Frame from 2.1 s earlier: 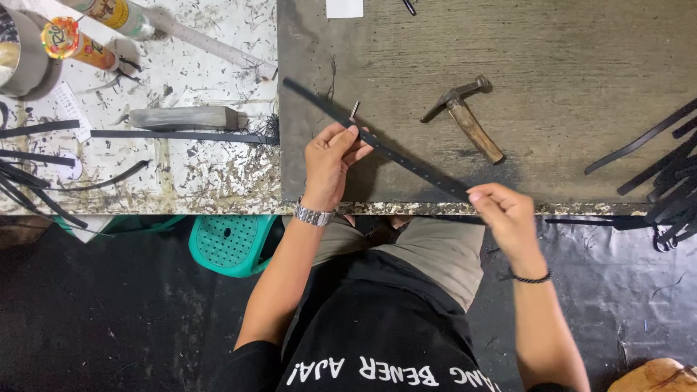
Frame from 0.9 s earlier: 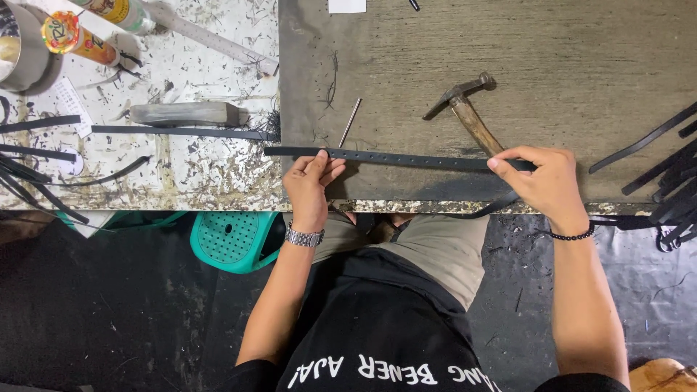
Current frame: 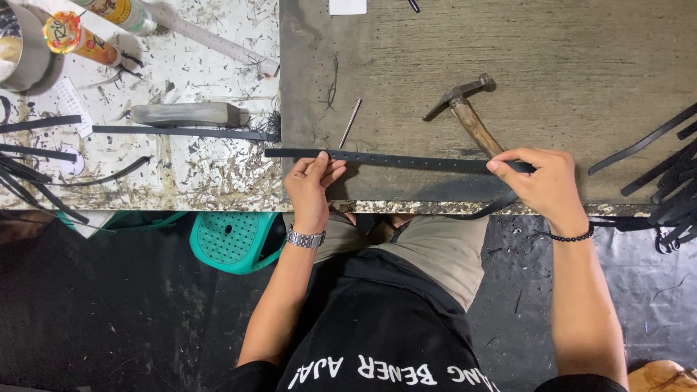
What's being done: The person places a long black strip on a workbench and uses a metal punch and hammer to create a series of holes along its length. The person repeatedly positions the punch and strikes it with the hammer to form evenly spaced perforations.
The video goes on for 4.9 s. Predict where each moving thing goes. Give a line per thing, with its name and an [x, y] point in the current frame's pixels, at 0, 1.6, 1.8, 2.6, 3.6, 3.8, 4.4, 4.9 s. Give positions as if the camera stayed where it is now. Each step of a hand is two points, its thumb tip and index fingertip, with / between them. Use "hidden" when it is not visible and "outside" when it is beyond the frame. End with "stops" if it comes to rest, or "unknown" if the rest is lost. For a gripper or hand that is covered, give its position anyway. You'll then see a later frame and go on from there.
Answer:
perforated black strip: [441, 164] [492, 129] [518, 97] hidden hidden hidden hidden hidden
long black strip: [647, 140] [647, 140] [647, 140] [647, 140] outside outside outside outside
left hand: [325, 155]/[329, 162] [249, 142]/[255, 158] [264, 124]/[265, 137] outside [447, 192]/[457, 191] [487, 200]/[498, 200] [645, 165]/[635, 149] [602, 181]/[592, 181]

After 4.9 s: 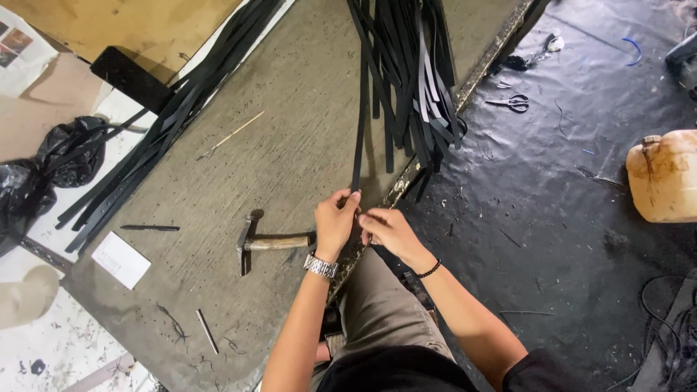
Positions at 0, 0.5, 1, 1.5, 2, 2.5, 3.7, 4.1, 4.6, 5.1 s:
long black strip: [362, 109] [347, 143] [280, 218] [214, 302] [197, 327] [206, 391] outside outside outside outside
left hand: [356, 194]/[358, 195] [334, 252]/[341, 250] [262, 337]/[271, 352] [227, 369]/[234, 374] [214, 370]/[217, 369] [195, 336]/[143, 344] [260, 371]/[278, 344] [258, 348]/[286, 358] [226, 360]/[266, 320] [303, 347]/[308, 348]
right hand: [362, 221]/[356, 227] [351, 196]/[344, 196] [314, 233]/[324, 240] [324, 242]/[331, 245] [325, 252]/[328, 243] [301, 297]/[301, 304] [238, 345]/[250, 352] [257, 352]/[254, 337] [261, 367]/[266, 365] [195, 377]/[197, 367]

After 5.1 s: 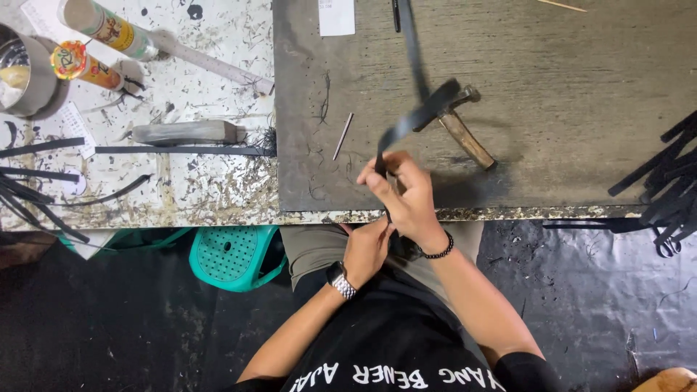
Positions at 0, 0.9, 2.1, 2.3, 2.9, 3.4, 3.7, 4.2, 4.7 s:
long black strip: [392, 135] [394, 129] [370, 143] [384, 139] [382, 123] [382, 123] [381, 129] [378, 144] [378, 144]
left hand: [392, 228]/[392, 233] [372, 176]/[372, 160] [361, 203]/[377, 207] [377, 211]/[392, 216] [381, 160]/[383, 157] [366, 174]/[367, 159] [378, 169]/[382, 153] [388, 177]/[380, 157] [392, 180]/[382, 153]
right hand: [369, 173]/[369, 166] [376, 227]/[378, 217] [413, 248]/[387, 193] [393, 180]/[379, 178] [387, 204]/[385, 206] [386, 180]/[387, 172] [386, 192]/[389, 185] [443, 349]/[437, 358] unknown

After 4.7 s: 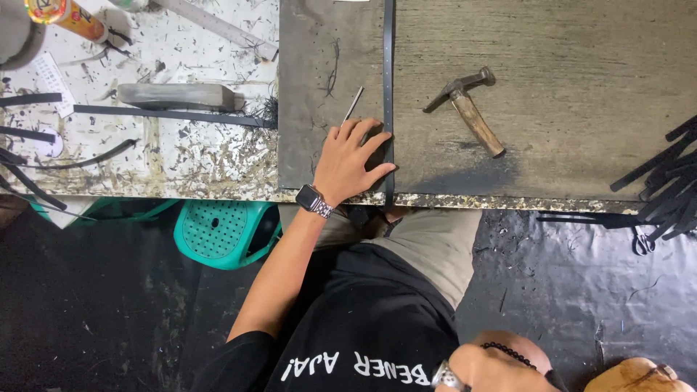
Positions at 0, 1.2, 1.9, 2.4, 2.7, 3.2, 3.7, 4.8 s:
long black strip: [389, 120] [386, 131] [385, 130] [384, 140] stops
thin metal hole punch: [352, 108] hidden hidden [349, 103] [350, 103] [351, 95] [361, 91] [372, 93]
left hand: [396, 163]/[388, 134] [367, 121]/[375, 103] [383, 112]/[381, 87] [344, 115]/[336, 107] [342, 113]/[339, 113] [340, 110]/[338, 106] [361, 86]/[364, 92] [373, 93]/[377, 95]

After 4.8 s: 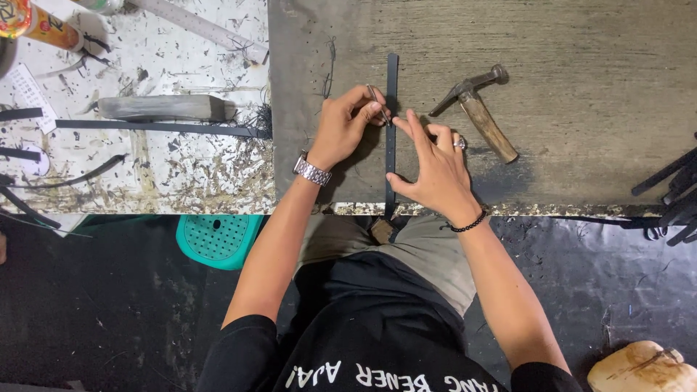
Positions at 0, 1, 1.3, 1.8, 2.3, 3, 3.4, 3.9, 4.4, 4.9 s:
wooden-handled hammer: [479, 114] [479, 114] [479, 114] [479, 114] [479, 114] [479, 114] [479, 114] [489, 125] [541, 152] [489, 107]
thin metal hole punch: [379, 105] [381, 105] [383, 105] [384, 107] [385, 109] [396, 117] stops
left hand: [379, 99]/[384, 102] [381, 101]/[385, 103] [383, 102]/[386, 104] [385, 105]/[386, 105] [385, 107]/[389, 105] [396, 118]/[401, 120] [391, 117]/[397, 122] [390, 119]/[395, 124] stops
right hand: [391, 177]/[410, 110] [390, 177]/[411, 110] [391, 177]/[411, 110] [391, 179]/[412, 111] [391, 179]/[412, 111] [390, 179]/[422, 108] [457, 140]/[490, 106] [483, 138]/[482, 143] [499, 177]/[507, 166] [475, 114]/[497, 112]

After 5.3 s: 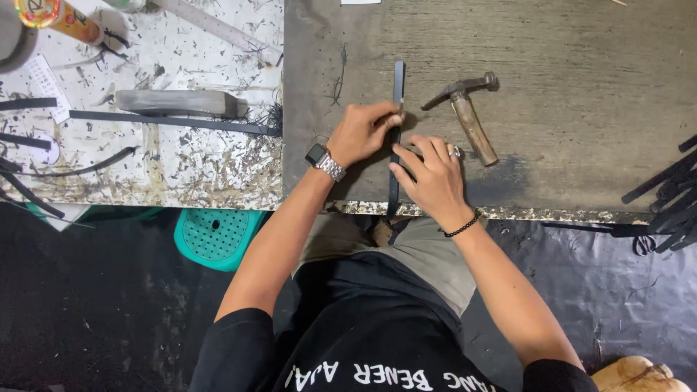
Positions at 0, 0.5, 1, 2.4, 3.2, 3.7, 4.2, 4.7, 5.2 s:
wooden-handled hammer: [466, 118] [466, 118] [466, 118] [466, 118] [466, 116] [449, 151] [443, 167] [473, 119] [473, 119]
thin metal hole punch: [401, 110] [372, 90] [379, 107] [390, 116] [401, 127] [401, 128] [398, 134] [400, 123] [366, 94]
left hand: [398, 116]/[403, 112] [374, 87]/[377, 87] [380, 104]/[383, 100] [393, 117]/[396, 114] [390, 127]/[402, 126] [385, 127]/[401, 125] [387, 128]/[399, 128] [395, 127]/[400, 126] [356, 84]/[364, 86]
right hand: [391, 160]/[395, 146] [392, 159]/[395, 145] [392, 157]/[392, 146] [394, 156]/[394, 145] [454, 126]/[476, 108] [442, 162]/[453, 150] [438, 168]/[450, 150] [433, 139]/[438, 126] [392, 163]/[394, 150]

